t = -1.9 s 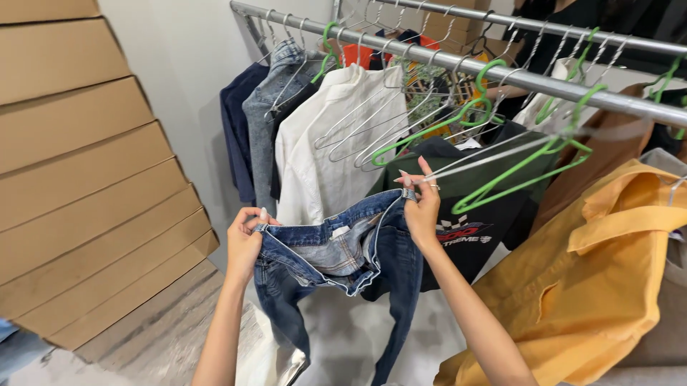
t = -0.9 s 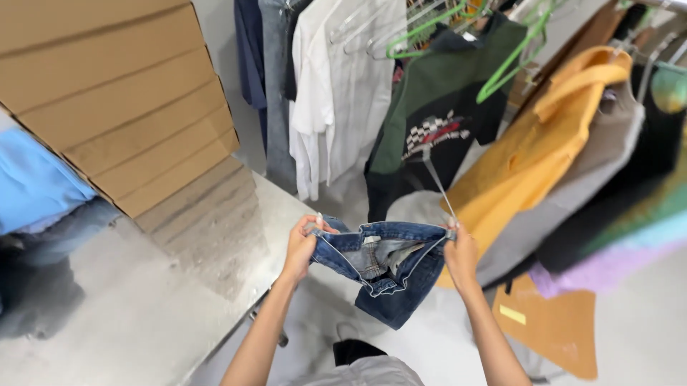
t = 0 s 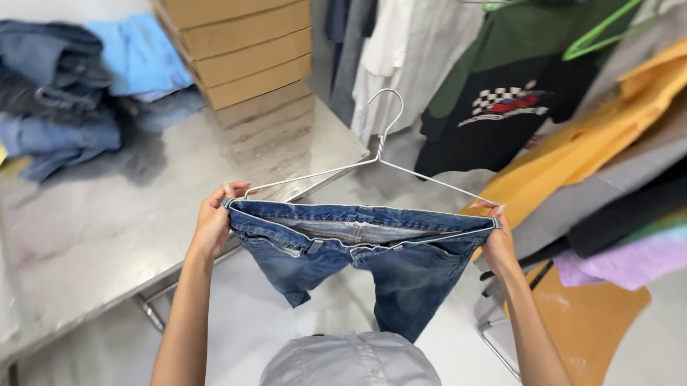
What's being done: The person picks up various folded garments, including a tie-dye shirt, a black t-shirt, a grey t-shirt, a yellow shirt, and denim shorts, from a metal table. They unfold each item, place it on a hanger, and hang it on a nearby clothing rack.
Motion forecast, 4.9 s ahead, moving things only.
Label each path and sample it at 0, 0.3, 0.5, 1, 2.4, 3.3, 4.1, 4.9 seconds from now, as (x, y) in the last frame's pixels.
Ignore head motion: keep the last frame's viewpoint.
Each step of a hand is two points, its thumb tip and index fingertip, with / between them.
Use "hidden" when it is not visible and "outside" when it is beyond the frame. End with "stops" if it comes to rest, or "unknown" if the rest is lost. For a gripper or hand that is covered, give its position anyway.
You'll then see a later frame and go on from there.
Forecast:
blue denim jeans: (363, 249) (343, 262) (324, 270) (277, 272) (230, 273) (227, 272) (219, 279) (203, 290)
white wire hanger: (376, 175) (337, 186) (308, 194) (248, 209) (209, 196) (233, 199) (289, 183) (257, 220)
left hand: (230, 183)/(246, 183) (201, 227)/(222, 233) (167, 253)/(192, 259) (73, 271)/(101, 280) (54, 253)/(80, 265) (66, 237)/(92, 251) (133, 217)/(146, 214) (106, 243)/(126, 241)
right hand: (500, 202)/(475, 203) (459, 183)/(437, 182) (429, 174)/(409, 180) (382, 175)/(373, 185) (349, 177)/(323, 166) (324, 189)/(330, 208) (308, 150)/(316, 169) (264, 197)/(274, 213)

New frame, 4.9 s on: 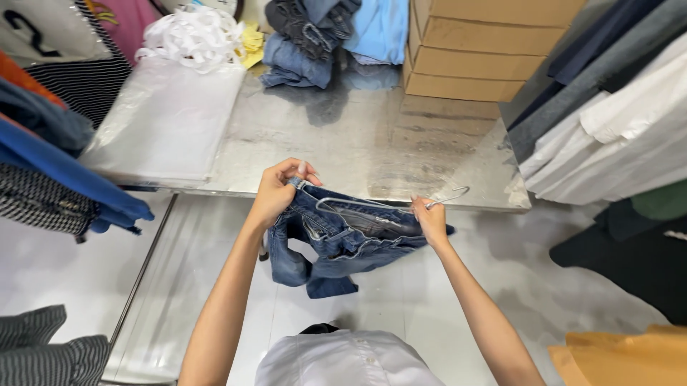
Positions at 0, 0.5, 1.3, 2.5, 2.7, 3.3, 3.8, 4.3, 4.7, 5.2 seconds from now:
blue denim jeans: (343, 241) (367, 235) (408, 245) (405, 254) (396, 246) (345, 252) (342, 244) (345, 233) (351, 229) (358, 248)
white wire hanger: (392, 209) (416, 200) (428, 218) (430, 219) (421, 216) (390, 205) (366, 209) (347, 195) (351, 202) (356, 225)
left hand: (309, 163)/(318, 170) (297, 186)/(297, 187) (391, 194)/(388, 199) (399, 223)/(389, 203) (377, 216)/(371, 202) (345, 201)/(335, 199) (322, 206)/(314, 199) (293, 180)/(297, 179) (299, 186)/(301, 185) (308, 201)/(311, 198)
right hand: (411, 194)/(410, 212) (427, 174)/(433, 199) (433, 202)/(441, 223) (430, 195)/(445, 218) (439, 226)/(444, 209) (470, 239)/(438, 225) (429, 208)/(427, 208) (444, 200)/(440, 201) (448, 190)/(443, 197) (441, 226)/(446, 227)

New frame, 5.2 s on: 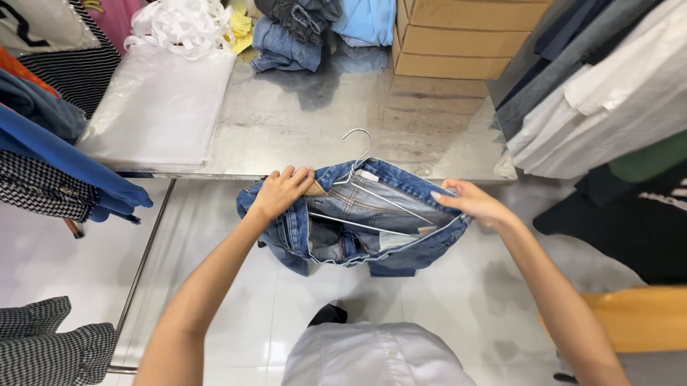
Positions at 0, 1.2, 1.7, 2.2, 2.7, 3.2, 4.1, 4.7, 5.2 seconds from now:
blue denim jeans: (354, 220) (424, 295) (430, 292) (410, 299) (388, 277) (407, 272) (411, 269) (418, 274) (412, 280)
white wire hanger: (352, 198) (423, 317) (438, 256) (414, 257) (406, 235) (394, 231) (398, 246) (425, 258) (422, 238)
left hand: (304, 177)/(308, 175) (388, 271)/(409, 276) (370, 250)/(382, 234) (361, 269)/(368, 260) (350, 256)/(354, 247) (331, 247)/(339, 235) (342, 253)/(351, 247) (388, 275)/(394, 263) (392, 255)/(380, 236)
right hand: (432, 195)/(437, 197) (526, 258)/(532, 265) (528, 240)/(532, 250) (481, 261)/(481, 270) (492, 230)/(501, 222) (525, 210)/(528, 196) (520, 211)/(519, 201) (410, 271)/(419, 256) (474, 247)/(484, 233)

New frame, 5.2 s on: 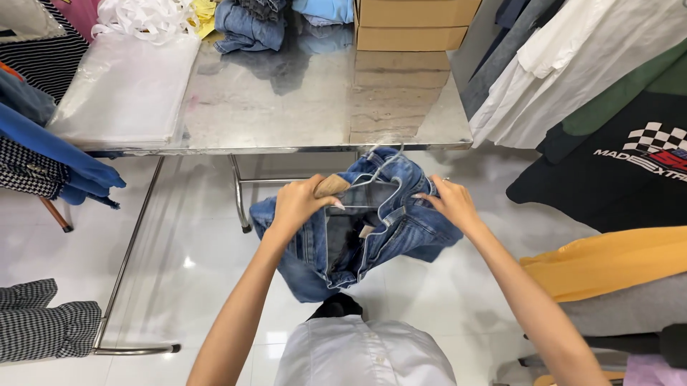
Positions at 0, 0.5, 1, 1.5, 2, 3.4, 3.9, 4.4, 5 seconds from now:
blue denim jeans: (360, 227) (376, 237) (386, 227) (393, 217) (372, 222) (391, 220) (389, 219) (401, 221) (379, 231)
white wire hanger: (367, 188) (370, 204) (405, 170) (384, 174) (377, 170) (394, 183) (421, 191) (420, 196) (408, 179)
left hand: (336, 202)/(325, 186) (310, 156)/(308, 174) (378, 200)/(373, 183) (315, 192)/(306, 170) (276, 137)/(274, 110) (387, 250)/(386, 242) (341, 228)/(344, 219) (364, 206)/(365, 154) (381, 209)/(368, 220)
right hand: (419, 196)/(429, 182) (432, 225)/(453, 224) (442, 209)/(464, 230) (436, 214)/(441, 224) (428, 218)/(427, 226) (417, 219)/(422, 219) (443, 216)/(449, 211) (450, 209)/(453, 207) (414, 213)/(425, 207)

